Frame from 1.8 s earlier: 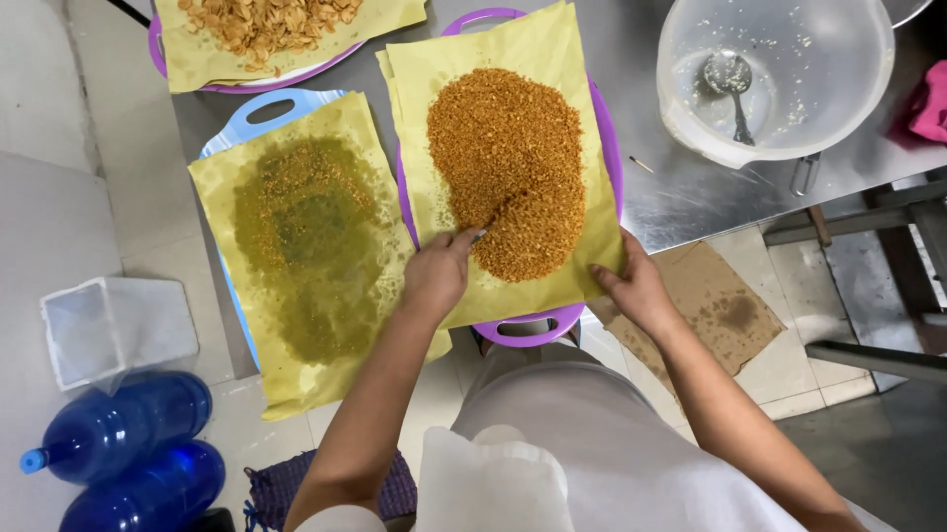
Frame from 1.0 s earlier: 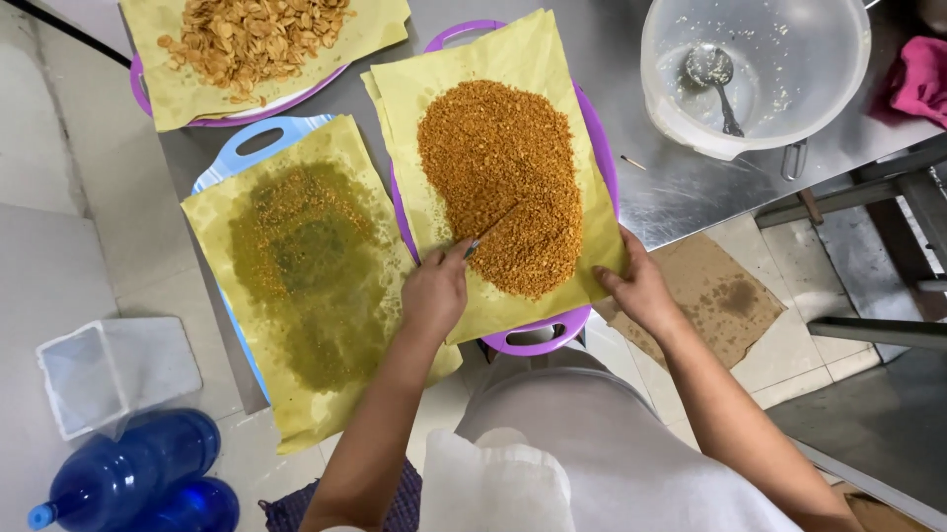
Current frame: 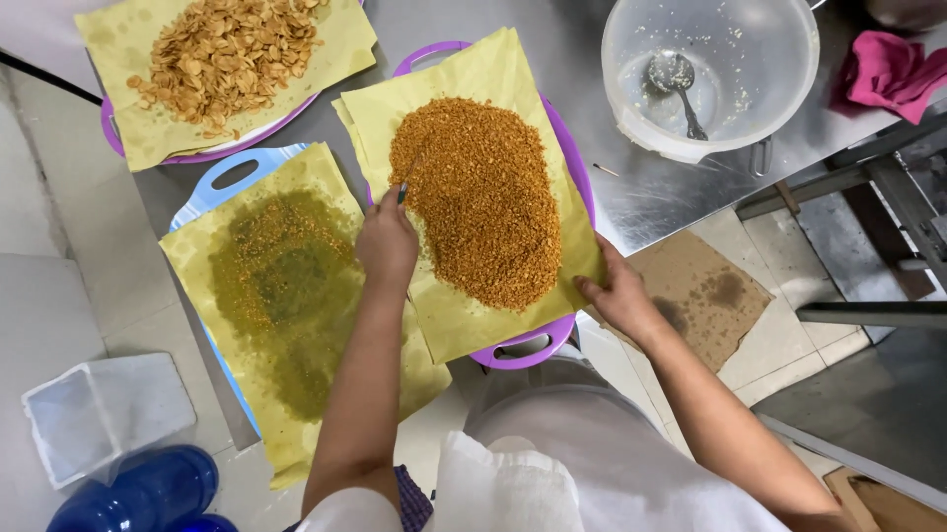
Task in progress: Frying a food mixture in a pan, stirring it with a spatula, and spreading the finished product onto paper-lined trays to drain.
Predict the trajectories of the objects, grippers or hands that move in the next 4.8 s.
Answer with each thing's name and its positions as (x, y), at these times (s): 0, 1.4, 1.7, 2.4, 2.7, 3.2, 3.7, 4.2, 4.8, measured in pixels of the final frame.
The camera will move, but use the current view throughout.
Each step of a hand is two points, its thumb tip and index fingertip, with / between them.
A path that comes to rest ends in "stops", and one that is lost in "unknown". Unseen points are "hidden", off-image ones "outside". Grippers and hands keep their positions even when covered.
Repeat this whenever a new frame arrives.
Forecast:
small metal utensil: (405, 185) (419, 210) (440, 248) (458, 199) (477, 207) (453, 271) (439, 267) (451, 271) (450, 280)
left hand: (399, 207)/(399, 190) (391, 231)/(404, 217) (405, 268)/(423, 254) (437, 228)/(447, 209) (454, 223)/(465, 209) (422, 294)/(437, 277) (416, 300)/(426, 275) (427, 311)/(433, 279) (469, 331)/(447, 297)
right hand: (573, 283)/(588, 236) (570, 289)/(583, 236) (569, 288)/(584, 238) (568, 288)/(584, 236) (579, 284)/(588, 232) (578, 288)/(589, 234) (584, 281)/(601, 235) (597, 272)/(617, 233) (671, 305)/(690, 274)

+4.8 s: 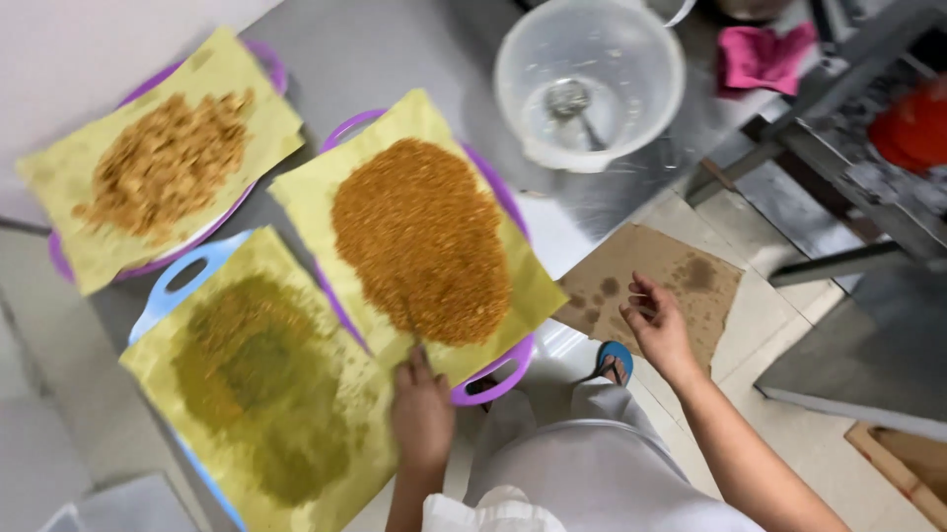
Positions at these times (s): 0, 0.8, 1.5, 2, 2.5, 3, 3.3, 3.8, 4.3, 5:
pink cloth: (764, 59) (764, 59) (764, 59) (764, 59) (764, 59) (737, 84) (827, 105) outside outside outside
left hand: (441, 376)/(413, 348) (800, 174)/(784, 144) (804, 4)/(824, 2) outside outside outside outside outside outside outside
right hand: (626, 307)/(636, 274) (924, 392)/(925, 381) outside/(942, 365) (944, 337)/(943, 337) (898, 134)/(887, 107) (743, 102)/(747, 70) (781, 60)/(782, 44) outside outside outside

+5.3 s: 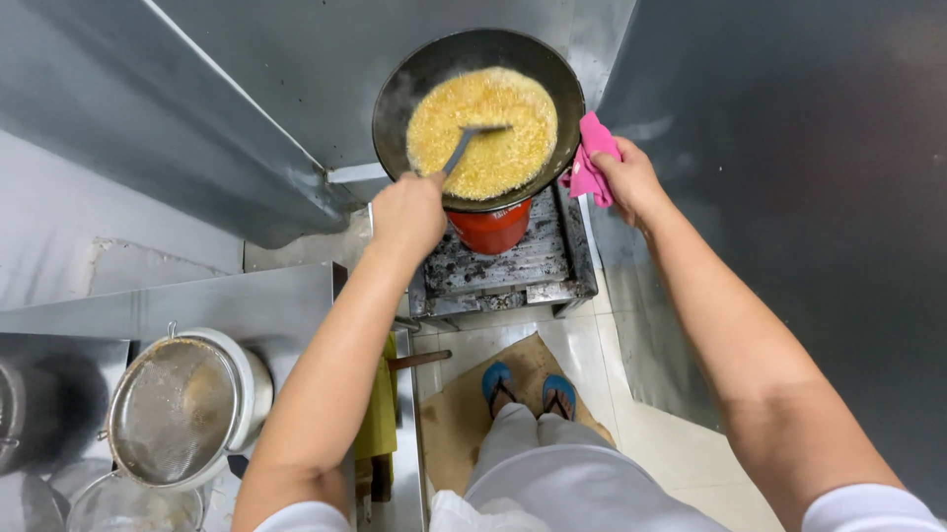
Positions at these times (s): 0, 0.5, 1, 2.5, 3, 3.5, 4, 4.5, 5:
gray slotted spatula: (457, 152) (466, 123) (469, 190) (472, 170) (476, 175) (476, 169) (466, 165) (457, 170) (452, 177)
left hand: (432, 200)/(443, 184) (456, 175)/(458, 159) (442, 241)/(448, 226) (460, 223)/(464, 204) (467, 229)/(470, 213) (471, 228)/(474, 208) (462, 221)/(462, 204) (456, 222)/(454, 210) (452, 231)/(450, 222)
right hand: (589, 154)/(590, 144) (586, 155)/(589, 152) (589, 151)/(593, 148) (589, 163)/(590, 164) stops

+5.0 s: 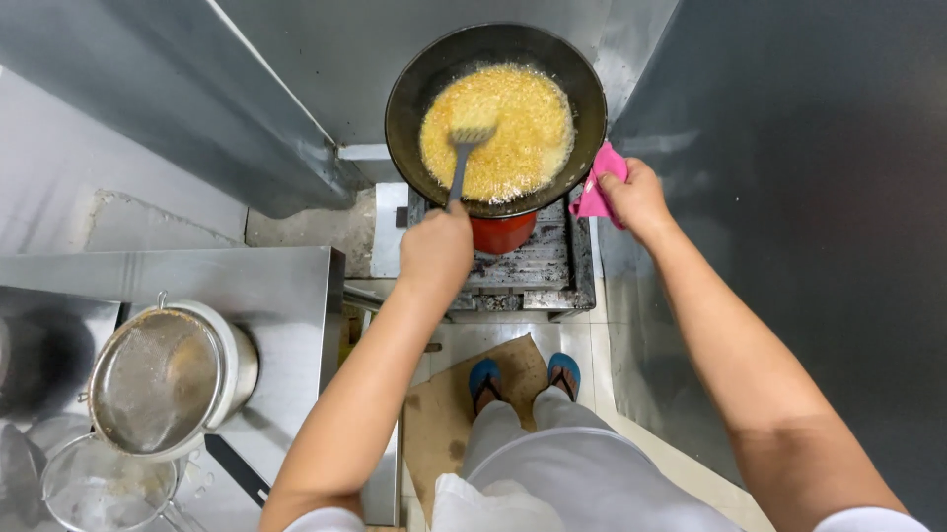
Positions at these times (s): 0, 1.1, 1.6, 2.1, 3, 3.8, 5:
gray slotted spatula: (459, 173) (474, 201) (485, 197) (495, 182) (466, 158) (474, 191) (468, 142)
left hand: (453, 229)/(452, 219) (468, 261)/(470, 242) (475, 257)/(477, 241) (483, 249)/(490, 222) (439, 212)/(452, 190) (436, 255)/(453, 231) (449, 187)/(458, 172)

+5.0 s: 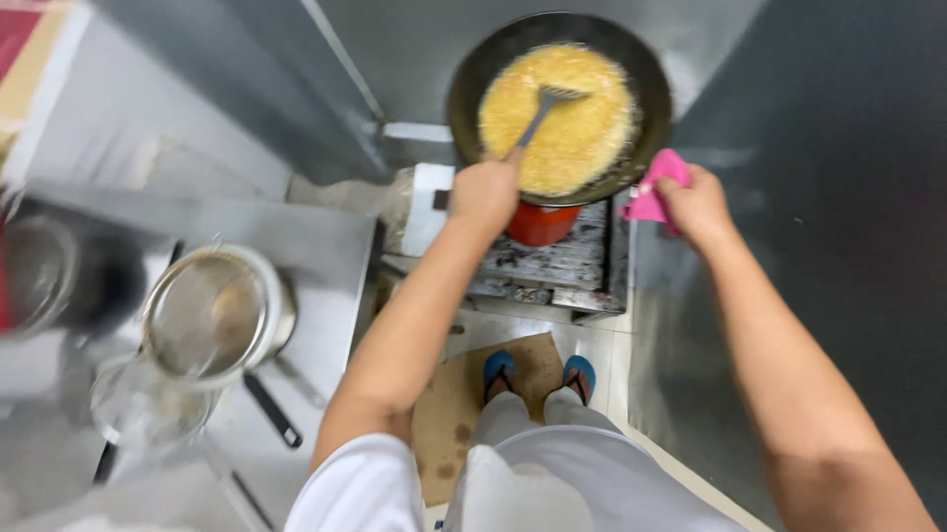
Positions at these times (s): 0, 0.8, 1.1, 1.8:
gray slotted spatula: (531, 127) (492, 182) (504, 194) (520, 151)
left hand: (505, 169)/(515, 156) (453, 216)/(456, 229) (455, 227)/(458, 243) (484, 209)/(502, 180)

